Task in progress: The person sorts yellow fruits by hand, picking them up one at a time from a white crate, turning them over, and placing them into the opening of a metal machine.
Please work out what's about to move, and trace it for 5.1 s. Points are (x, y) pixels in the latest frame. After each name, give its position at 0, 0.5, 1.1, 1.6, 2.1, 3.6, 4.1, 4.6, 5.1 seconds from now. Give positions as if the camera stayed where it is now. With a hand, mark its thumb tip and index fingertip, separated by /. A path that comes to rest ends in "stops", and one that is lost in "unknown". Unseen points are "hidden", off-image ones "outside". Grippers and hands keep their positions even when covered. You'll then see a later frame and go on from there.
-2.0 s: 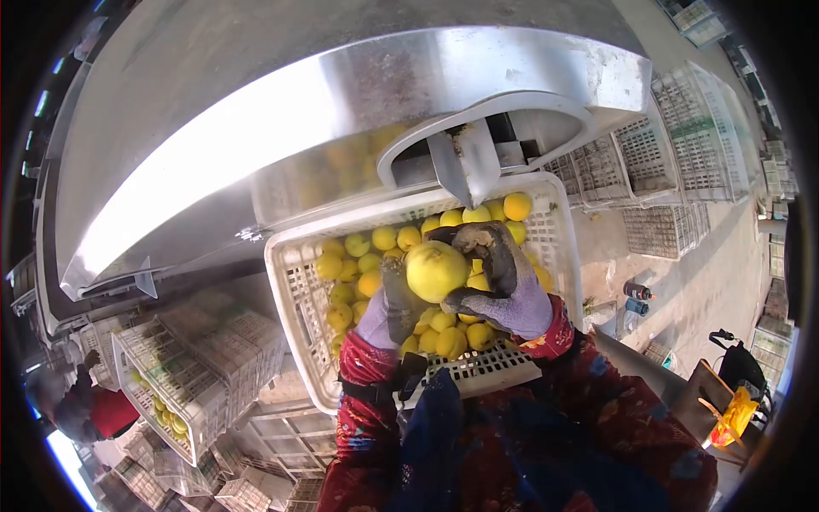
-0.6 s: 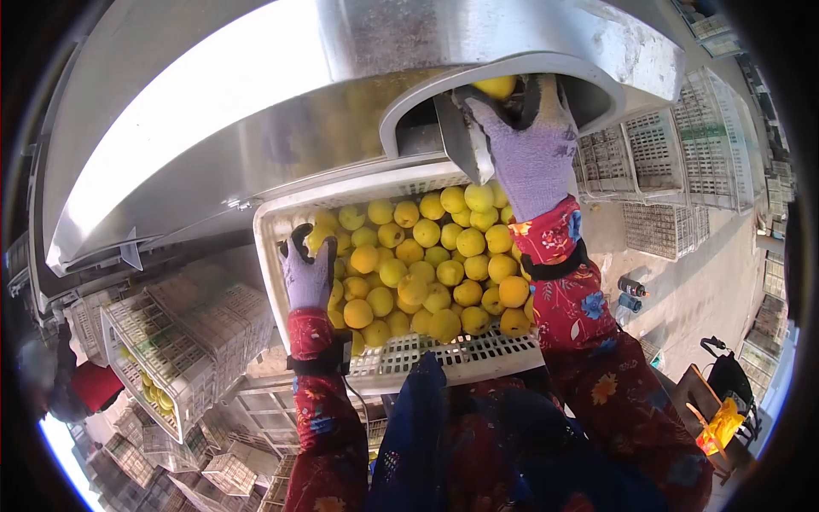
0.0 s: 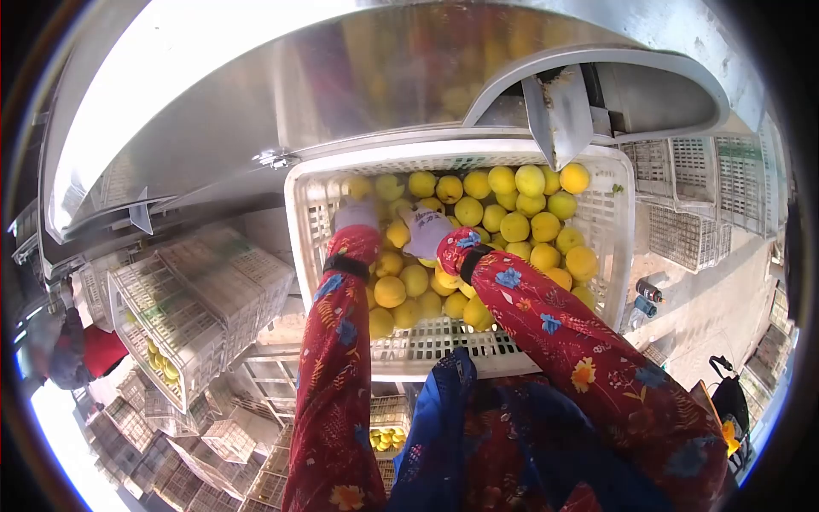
yellow fruit: (358, 188) (447, 224) (503, 205) (571, 106) hidden hidden hidden hidden hidden
yellow fruit: (399, 234) (517, 234) hidden hidden hidden hidden hidden hidden hidden
orange-yellow fruit: hidden hidden hidden hidden hidden (510, 242) (597, 213) (603, 151) hidden
greenish-yellow fruit: hidden hidden hidden hidden hidden (483, 184) (528, 192) (535, 184) (553, 193)
left hand: (365, 218)/(359, 199) (472, 260)/(434, 188) (542, 254)/(471, 155) (476, 218)/(430, 152) (464, 265)/(444, 238) (527, 286)/(472, 185) (558, 238)/(544, 178) (546, 206)/(502, 132) (562, 229)/(509, 138)
right hand: (401, 248)/(401, 211) (513, 282)/(538, 208) (581, 190)/(626, 124) (558, 130)/(606, 94) (518, 260)/(517, 235) (574, 102)/(620, 70) (593, 269)/(608, 175) (585, 180)/(624, 135) (570, 271)/(623, 164)

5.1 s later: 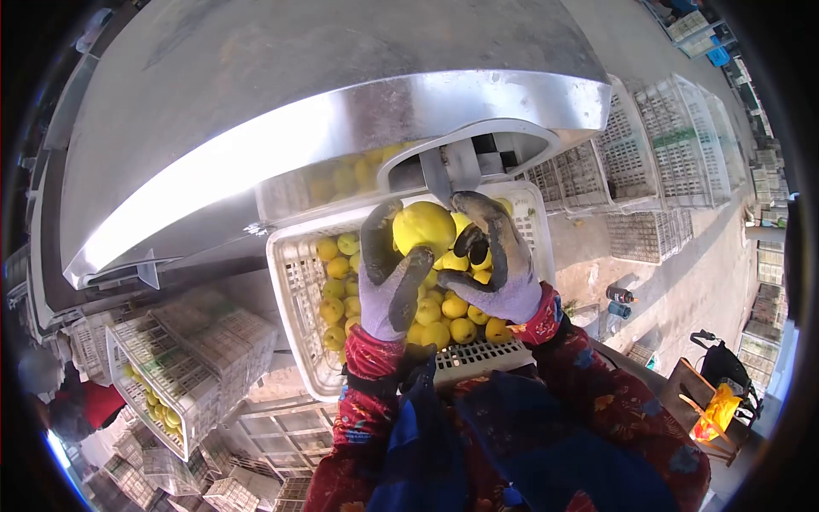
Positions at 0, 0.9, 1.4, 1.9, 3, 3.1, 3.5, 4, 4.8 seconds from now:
pale yellow fruit: hidden (454, 262) (448, 270) (471, 200) hidden hidden hidden hidden hidden
creased greenish-yellow fruit: hidden hidden hidden hidden (432, 300) (434, 287) (458, 258) hidden hidden
golden yellow fruit: hidden hidden hidden hidden (415, 333) (415, 332) (429, 321) (425, 251) (453, 148)
left hand: (428, 250)/(396, 203) (452, 333)/(439, 297) (449, 331)/(444, 305) (452, 340)/(441, 304) (437, 306)/(433, 284) (426, 295)/(429, 271) (423, 255)/(444, 256) (388, 250)/(420, 226) (392, 256)/(402, 254)
right hand: (444, 275)/(461, 202) (455, 258)/(456, 241) (455, 256)/(443, 248) (480, 220)/(490, 180) (496, 243)/(504, 211) (479, 294)/(481, 248) (443, 292)/(476, 224) (469, 160)/(499, 134) (437, 163)/(476, 135)

